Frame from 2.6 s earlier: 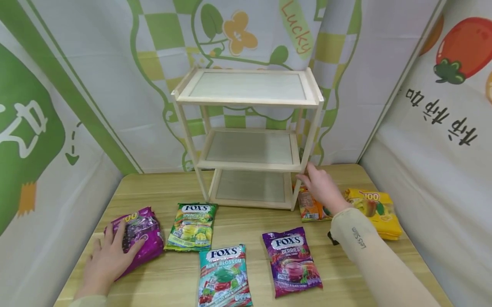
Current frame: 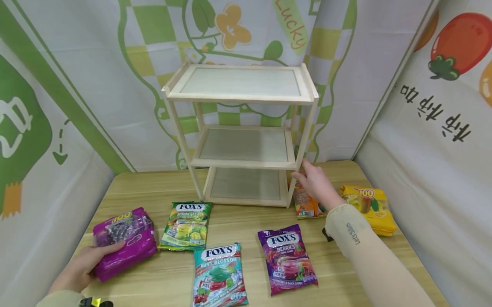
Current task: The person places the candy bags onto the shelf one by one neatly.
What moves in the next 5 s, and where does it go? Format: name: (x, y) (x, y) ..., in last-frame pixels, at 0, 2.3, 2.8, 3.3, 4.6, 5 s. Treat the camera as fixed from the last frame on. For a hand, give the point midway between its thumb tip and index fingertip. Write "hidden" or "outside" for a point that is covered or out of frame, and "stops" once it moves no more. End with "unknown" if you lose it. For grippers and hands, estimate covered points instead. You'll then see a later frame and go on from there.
magenta Lot 100 blackcurrant candy bag: (125, 241) hidden (123, 235) (122, 228) (120, 215) (120, 212)

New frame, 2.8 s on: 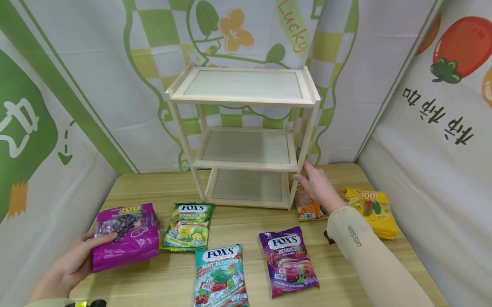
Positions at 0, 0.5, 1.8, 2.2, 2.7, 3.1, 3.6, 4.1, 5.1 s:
magenta Lot 100 blackcurrant candy bag: (125, 235) (124, 228) (123, 215) (123, 212) (123, 209) (125, 206) (125, 201) (126, 195) (131, 182)
left hand: (113, 228) (110, 224) (100, 212) (100, 209) (99, 204) (99, 201) (100, 195) (101, 189) (101, 175)

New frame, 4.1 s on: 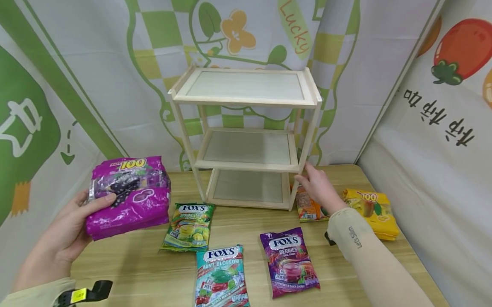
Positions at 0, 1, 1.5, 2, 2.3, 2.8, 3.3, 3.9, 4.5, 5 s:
magenta Lot 100 blackcurrant candy bag: (128, 194) (133, 181) (135, 174) (138, 167) (139, 163) (141, 158) (142, 152) (144, 145) (148, 140) (153, 135)
left hand: (103, 188) (104, 175) (107, 169) (109, 161) (111, 158) (114, 153) (115, 147) (118, 140) (120, 135) (126, 129)

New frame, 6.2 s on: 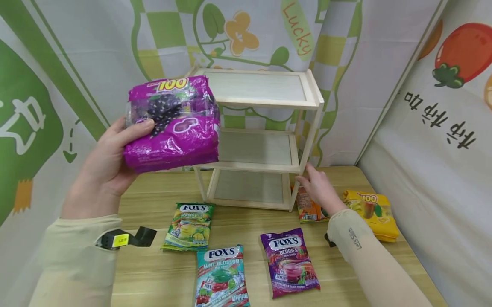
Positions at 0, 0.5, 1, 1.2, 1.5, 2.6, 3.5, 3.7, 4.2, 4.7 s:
magenta Lot 100 blackcurrant candy bag: (172, 121) (178, 117) (184, 114) (186, 114) (189, 110) (194, 103) (195, 97) (195, 96) (195, 94) (196, 90)
left hand: (145, 115) (152, 111) (158, 109) (159, 108) (161, 106) (170, 101) (162, 93) (157, 90) (153, 88) (153, 88)

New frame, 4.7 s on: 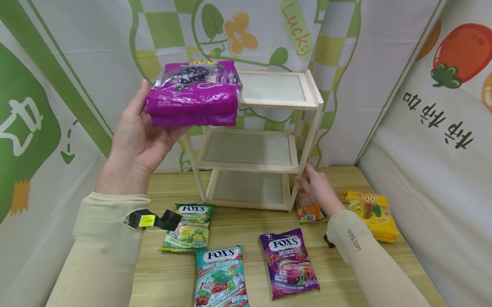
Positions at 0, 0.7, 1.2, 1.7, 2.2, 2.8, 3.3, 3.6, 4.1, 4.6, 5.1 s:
magenta Lot 100 blackcurrant candy bag: (195, 90) (196, 87) (196, 85) (196, 84) (198, 84) (199, 85) (201, 85) (202, 85) (204, 85) (206, 84) (208, 82)
left hand: (152, 88) (147, 79) (169, 88) (168, 88) (165, 87) (171, 84) (181, 87) (184, 90) (187, 90) (188, 88) (190, 87)

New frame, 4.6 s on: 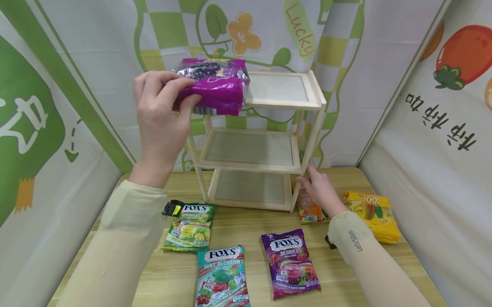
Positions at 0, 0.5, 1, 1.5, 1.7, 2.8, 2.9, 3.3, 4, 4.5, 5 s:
magenta Lot 100 blackcurrant candy bag: (211, 84) (213, 82) (215, 80) (216, 79) (217, 78) stops
left hand: (192, 88) (195, 86) (196, 85) (198, 82) (199, 82) (202, 79) (202, 79) (204, 79) (203, 79) (203, 80) (196, 79)

